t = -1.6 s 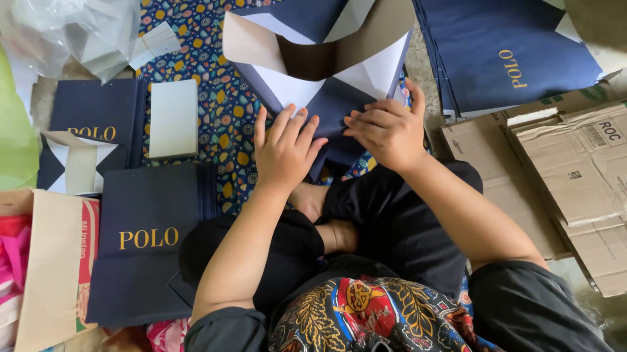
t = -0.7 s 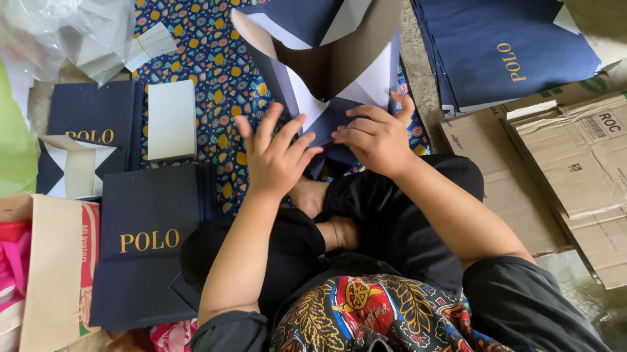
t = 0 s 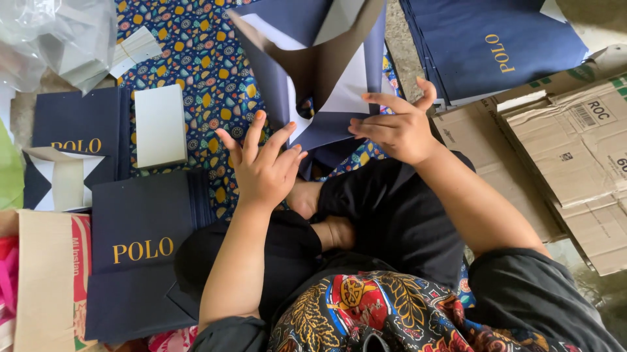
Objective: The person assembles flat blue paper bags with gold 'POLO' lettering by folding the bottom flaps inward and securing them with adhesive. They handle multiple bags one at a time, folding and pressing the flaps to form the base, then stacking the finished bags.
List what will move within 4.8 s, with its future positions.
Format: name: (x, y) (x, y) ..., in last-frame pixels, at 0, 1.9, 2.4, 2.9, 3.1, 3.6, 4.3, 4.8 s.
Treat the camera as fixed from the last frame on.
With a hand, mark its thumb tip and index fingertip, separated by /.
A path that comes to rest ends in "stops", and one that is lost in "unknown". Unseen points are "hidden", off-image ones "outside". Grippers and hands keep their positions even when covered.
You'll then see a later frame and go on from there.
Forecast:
navy paper bag with gold POLO lettering: (315, 73) (290, 90) (278, 80) (278, 88) (271, 83) (258, 50) (256, 58) (256, 56)
left hand: (294, 143)/(294, 121) (335, 9)/(326, 16) (297, 14)/(291, 21) (293, 8)/(287, 10) (281, 37)/outside (273, 114)/(286, 104) (282, 115)/(280, 129) (254, 112)/(257, 128)
right hand: (355, 134)/(355, 130) (335, 48)/(345, 51) (303, 28)/(302, 23) (334, 57)/(333, 61) (340, 49)/(334, 50) (295, 126)/(295, 102) (323, 133)/(325, 130) (346, 134)/(346, 129)

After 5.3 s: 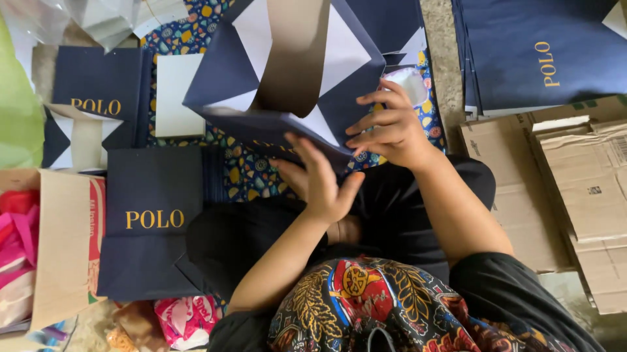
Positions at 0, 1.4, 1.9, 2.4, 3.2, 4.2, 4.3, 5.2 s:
navy paper bag with gold POLO lettering: (291, 78) (308, 74) (349, 76) (340, 130) (310, 70) (307, 87) (299, 83) (298, 82)
left hand: (357, 174)/(301, 141) (331, 148)/(309, 114) (285, 102)/(280, 95) (258, 91)/(243, 72) (254, 126)/(235, 88) (350, 158)/(340, 144) (352, 161)/(337, 141) (355, 159)/(341, 138)
right hand: (350, 154)/(348, 145) (380, 98)/(383, 98) (453, 91)/(453, 78) (409, 110)/(416, 62) (384, 119)/(395, 74) (348, 148)/(349, 139) (347, 148)/(349, 133) (349, 141)/(352, 131)

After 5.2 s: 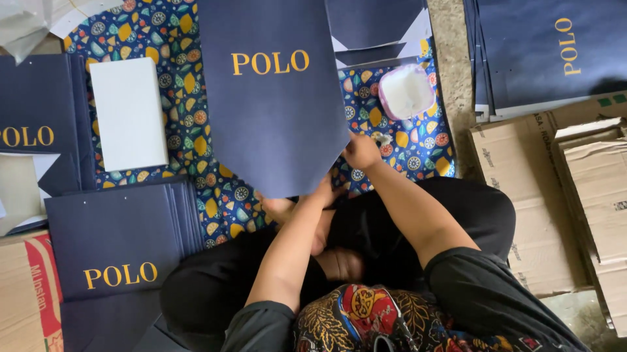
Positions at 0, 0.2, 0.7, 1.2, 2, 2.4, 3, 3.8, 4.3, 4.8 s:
navy paper bag with gold POLO lettering: (274, 88) (272, 88) (269, 92) (270, 94) (267, 99) (265, 101) (267, 99) (263, 88) (264, 91) (267, 95)
right hand: (340, 150)/(344, 139) (338, 142)/(342, 137) (332, 146)/(336, 130) (344, 147)/(347, 142) (344, 145)/(344, 136) (342, 139)/(344, 134) (343, 139)/(344, 128) (333, 128)/(335, 115) (328, 120)/(327, 121) (332, 121)/(331, 123)

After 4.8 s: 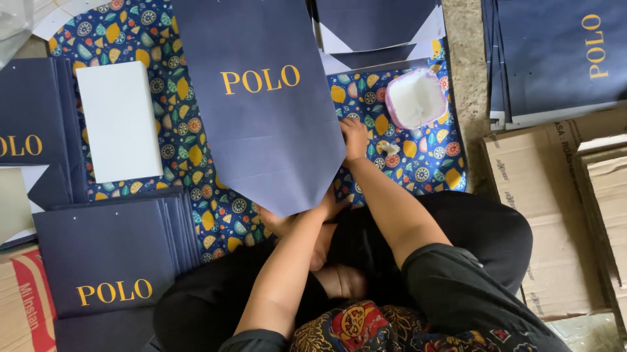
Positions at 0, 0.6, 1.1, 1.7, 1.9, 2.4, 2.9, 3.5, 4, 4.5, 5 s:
left hand: (355, 198)/(331, 166) (354, 194)/(333, 167) (355, 196)/(337, 174) (356, 198)/(335, 172) (357, 198)/(338, 172) (370, 192)/(370, 188) (326, 139)/(316, 115) (326, 136)/(315, 116) (324, 135)/(313, 115) (319, 137)/(316, 121) (338, 169)/(324, 146)
right hand: (333, 129)/(333, 131) (326, 143)/(330, 128) (326, 149)/(327, 126) (328, 128)/(327, 117) (331, 125)/(330, 123) (331, 125)/(332, 126) (329, 128)/(328, 128) (339, 130)/(338, 121) (335, 151)/(328, 133) (336, 151)/(331, 128) (338, 145)/(332, 126)

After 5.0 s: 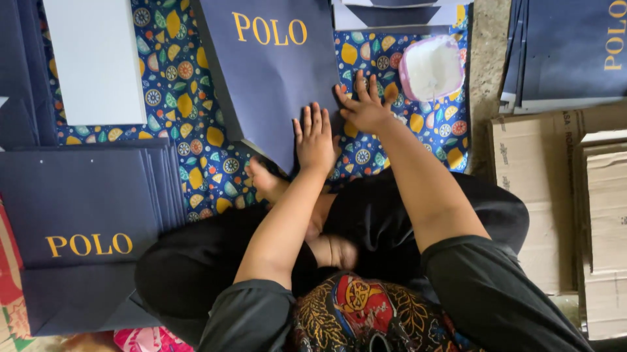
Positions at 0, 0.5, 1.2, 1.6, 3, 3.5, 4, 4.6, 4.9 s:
navy paper bag with gold POLO lettering: (271, 64) (271, 64) (270, 65) (269, 67) (280, 59) (273, 66) (309, 63) stops
left hand: (338, 138)/(326, 111) (330, 139)/(331, 119) (349, 158)/(332, 124) (346, 171)/(328, 141) (251, 124)/(240, 121) (214, 114)/(239, 106) (277, 144)/(262, 116) (272, 137)/(271, 120) (267, 128)/(263, 115)
right hand: (341, 111)/(337, 90) (338, 116)/(348, 112) (339, 117)/(338, 104) (335, 131)/(337, 107) (323, 149)/(347, 103) (335, 115)/(345, 91) (365, 112)/(378, 94) (340, 127)/(345, 100) (340, 127)/(345, 99)

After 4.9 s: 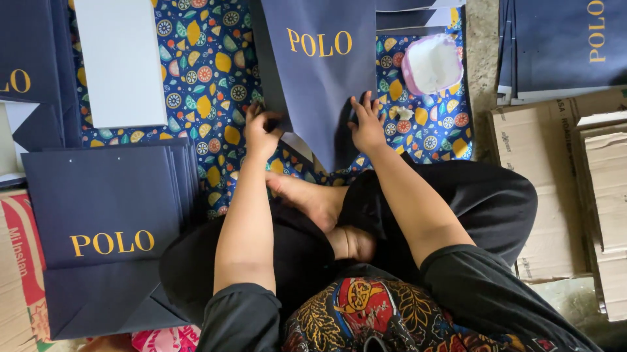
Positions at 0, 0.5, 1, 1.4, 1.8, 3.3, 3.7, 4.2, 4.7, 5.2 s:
left hand: (281, 127)/(278, 115) (276, 122)/(275, 118) (275, 126)/(258, 103) (278, 122)/(275, 115) (277, 117)/(276, 119) (279, 122)/(277, 118) (277, 131)/(229, 108) (278, 126)/(230, 110) (275, 128)/(235, 107) (303, 125)/(281, 99)
right hand: (350, 125)/(353, 99) (350, 125)/(354, 99) (349, 126)/(353, 99) (351, 126)/(354, 100) (332, 127)/(330, 98) (282, 135)/(280, 109) (281, 138)/(278, 111) (288, 148)/(279, 127) (309, 170)/(298, 143) (350, 121)/(348, 94)

